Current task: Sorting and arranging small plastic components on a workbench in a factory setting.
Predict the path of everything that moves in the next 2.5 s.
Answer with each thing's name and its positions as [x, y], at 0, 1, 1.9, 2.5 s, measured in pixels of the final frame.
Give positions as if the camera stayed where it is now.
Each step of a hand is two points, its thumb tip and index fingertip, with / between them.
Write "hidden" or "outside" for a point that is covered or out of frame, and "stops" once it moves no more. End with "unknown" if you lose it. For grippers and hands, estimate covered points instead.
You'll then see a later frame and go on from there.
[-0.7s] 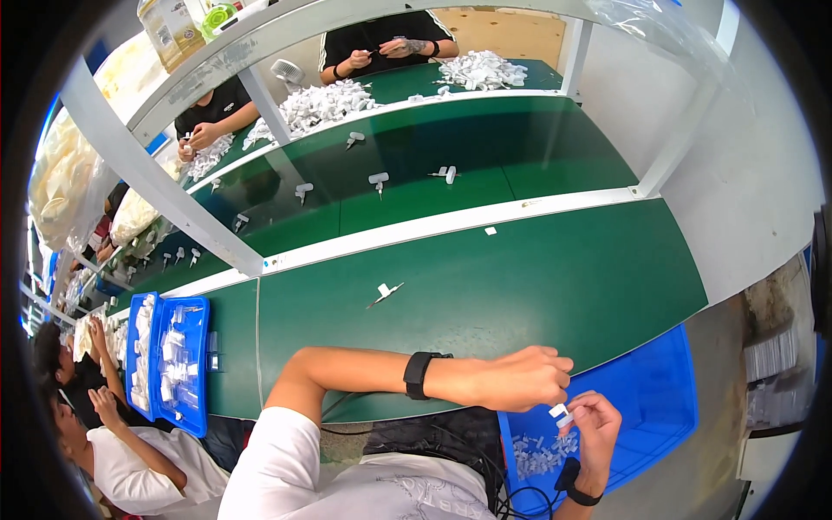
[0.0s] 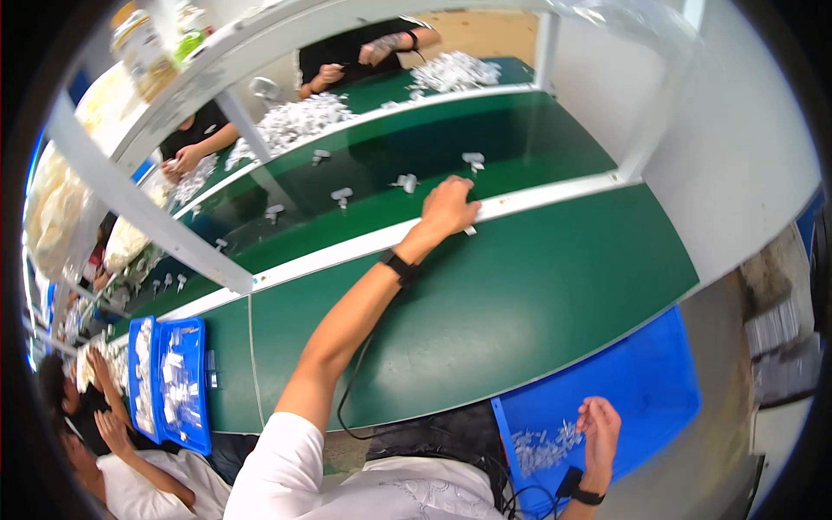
small white plastic component: hidden hidden [581, 392] [451, 156]
left hand: [476, 204]/[468, 185] [515, 398]/[547, 351] [557, 395]/[563, 390] [448, 166]/[448, 166]
right hand: [597, 400]/[588, 401] [531, 440]/[532, 438] [585, 392]/[580, 380] [605, 399]/[599, 396]

